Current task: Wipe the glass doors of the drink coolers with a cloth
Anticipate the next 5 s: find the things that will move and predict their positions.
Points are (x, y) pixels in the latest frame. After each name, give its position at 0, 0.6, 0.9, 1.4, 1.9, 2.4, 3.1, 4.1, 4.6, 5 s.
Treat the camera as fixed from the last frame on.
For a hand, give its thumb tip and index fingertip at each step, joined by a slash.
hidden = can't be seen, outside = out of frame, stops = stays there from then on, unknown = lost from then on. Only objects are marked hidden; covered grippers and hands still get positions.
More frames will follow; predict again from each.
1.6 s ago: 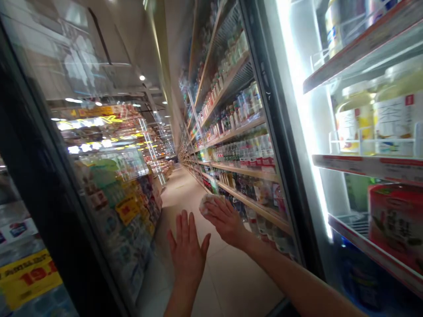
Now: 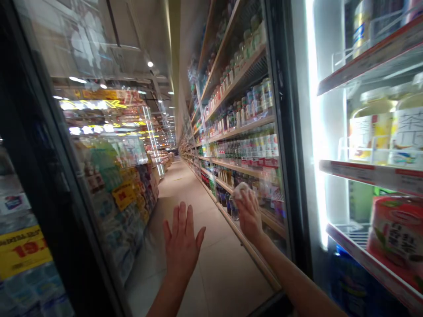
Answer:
small white cloth: (241, 193) (237, 209) (252, 198) (182, 206) (133, 278) (214, 203) (260, 180) (250, 165) (253, 146) (257, 137)
left hand: (200, 224)/(190, 207) (199, 229)/(191, 211) (190, 242)/(188, 224) (151, 258)/(134, 240) (120, 279)/(98, 259) (172, 255)/(155, 238) (183, 241)/(171, 224) (189, 214)/(177, 196) (186, 210)/(176, 189) (190, 193)/(177, 172)
right hand: (241, 208)/(234, 197) (237, 228)/(232, 214) (245, 219)/(243, 205) (189, 230)/(174, 221) (132, 298)/(115, 292) (214, 226)/(205, 212) (253, 199)/(253, 183) (246, 180)/(240, 166) (244, 165)/(243, 147) (247, 156)/(246, 137)

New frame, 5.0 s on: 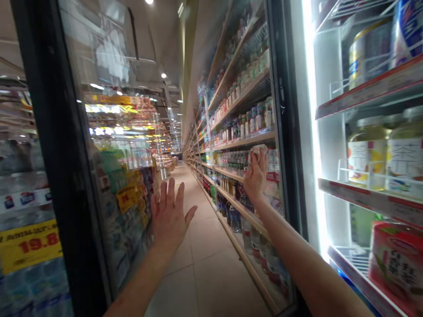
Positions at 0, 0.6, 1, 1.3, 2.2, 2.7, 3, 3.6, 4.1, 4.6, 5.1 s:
small white cloth: (258, 154) (223, 157) (209, 154) (227, 134) (119, 133) (92, 183) (177, 95) (240, 103) (224, 117) (232, 129) (263, 132)
left hand: (192, 204)/(182, 183) (191, 204)/(181, 183) (189, 207)/(181, 186) (169, 198)/(155, 176) (110, 195)/(81, 168) (71, 188)/(38, 155) (121, 156)/(111, 132) (149, 144)/(136, 124) (149, 146)/(138, 127) (184, 159)/(177, 137) (185, 159)/(177, 138)
right hand: (249, 171)/(248, 153) (230, 171)/(219, 159) (218, 171)/(205, 160) (220, 156)/(214, 139) (135, 153)/(117, 145) (106, 195)/(88, 196) (177, 114)/(164, 99) (232, 119)/(228, 102) (227, 136)/(219, 122) (232, 145)/(223, 133) (250, 148)/(248, 132)

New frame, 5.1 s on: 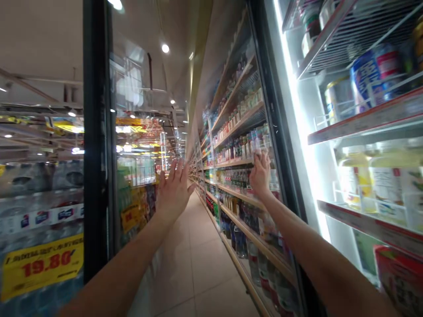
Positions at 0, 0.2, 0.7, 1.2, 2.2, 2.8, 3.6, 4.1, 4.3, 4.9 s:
small white cloth: (262, 157) (220, 177) (226, 155) (224, 162) (186, 179) (220, 209) (164, 214) (180, 222) (192, 212) (241, 212)
left hand: (194, 182)/(187, 164) (196, 186)/(188, 167) (195, 196)/(189, 176) (194, 200)/(188, 180) (192, 188)/(191, 172) (213, 214)/(224, 209) (166, 231)/(178, 219) (178, 240)/(188, 227) (190, 225)/(200, 214) (236, 220)/(243, 213)
right hand: (251, 170)/(248, 156) (232, 184)/(220, 178) (227, 173)/(216, 164) (223, 185)/(215, 171) (238, 191)/(236, 178) (238, 193)/(235, 179) (238, 199)/(235, 185) (239, 201)/(236, 187) (243, 207)/(241, 193) (266, 220)/(264, 204)

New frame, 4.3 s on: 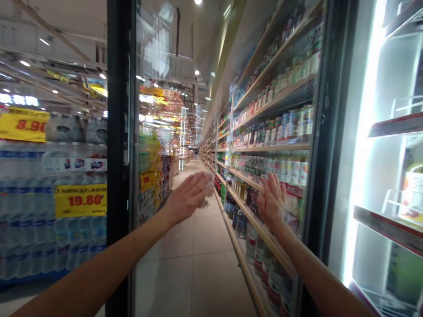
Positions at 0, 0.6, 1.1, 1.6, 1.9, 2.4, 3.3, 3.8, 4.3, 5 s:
small white cloth: (207, 184) (258, 196) (279, 191) (273, 185) (251, 196) (219, 221) (202, 203) (222, 227) (226, 196) (221, 202)
left hand: (203, 196)/(215, 188) (251, 203)/(260, 197) (277, 208)/(284, 202) (269, 211)/(276, 204) (245, 221)/(255, 214) (210, 235)/(221, 228) (198, 227)/(209, 218) (214, 238)/(225, 231) (222, 221)/(232, 213) (216, 223)/(226, 215)
right hand: (261, 192)/(263, 176) (284, 211)/(287, 194) (299, 220)/(303, 203) (304, 226)/(307, 210) (284, 227)/(286, 209) (249, 222)/(250, 203) (232, 227)/(230, 209) (237, 231)/(235, 212) (248, 232)/(247, 213) (246, 231)/(244, 212)

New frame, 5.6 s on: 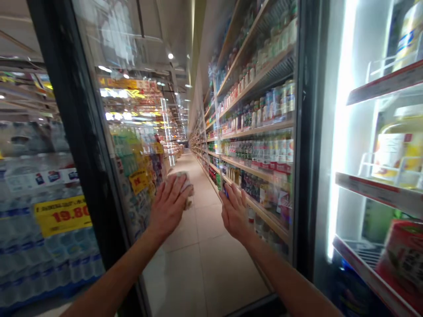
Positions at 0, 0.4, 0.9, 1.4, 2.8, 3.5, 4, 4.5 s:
small white cloth: (184, 184) (181, 186) (188, 190) (192, 170) (252, 166) (260, 149) (260, 147) (220, 137)
left hand: (188, 206)/(197, 196) (184, 205)/(193, 193) (183, 201)/(195, 192) (192, 184)/(199, 172) (248, 180)/(255, 172) (260, 166)/(265, 158) (260, 166)/(265, 158) (223, 154)/(229, 143)
right hand: (225, 207)/(218, 193) (224, 188)/(218, 172) (221, 184)/(215, 170) (222, 181)/(218, 165) (263, 165)/(268, 149) (273, 165)/(276, 149) (274, 165)/(279, 149) (262, 163)/(266, 146)

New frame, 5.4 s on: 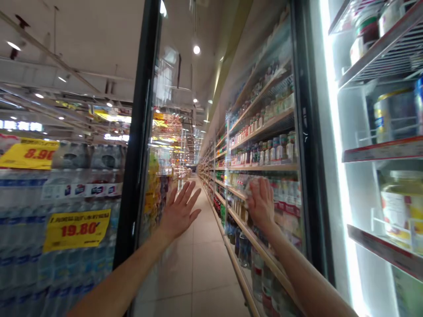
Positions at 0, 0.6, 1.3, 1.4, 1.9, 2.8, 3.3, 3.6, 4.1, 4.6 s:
small white cloth: (254, 187) (219, 188) (241, 183) (264, 180) (232, 179) (261, 178) (243, 187) (250, 190) (268, 202) (269, 207)
left hand: (200, 208)/(201, 189) (200, 207)/(201, 188) (195, 195)/(195, 177) (193, 188)/(190, 169) (196, 188)/(190, 169) (196, 188)/(190, 169) (197, 191)/(192, 172) stops
right hand: (251, 196)/(250, 182) (217, 199)/(213, 186) (238, 192)/(236, 177) (259, 189)/(261, 174) (222, 192)/(220, 178) (252, 186)/(254, 172) (240, 200)/(238, 185) (242, 202)/(245, 186) (259, 209)/(265, 193) (259, 216)/(260, 201)

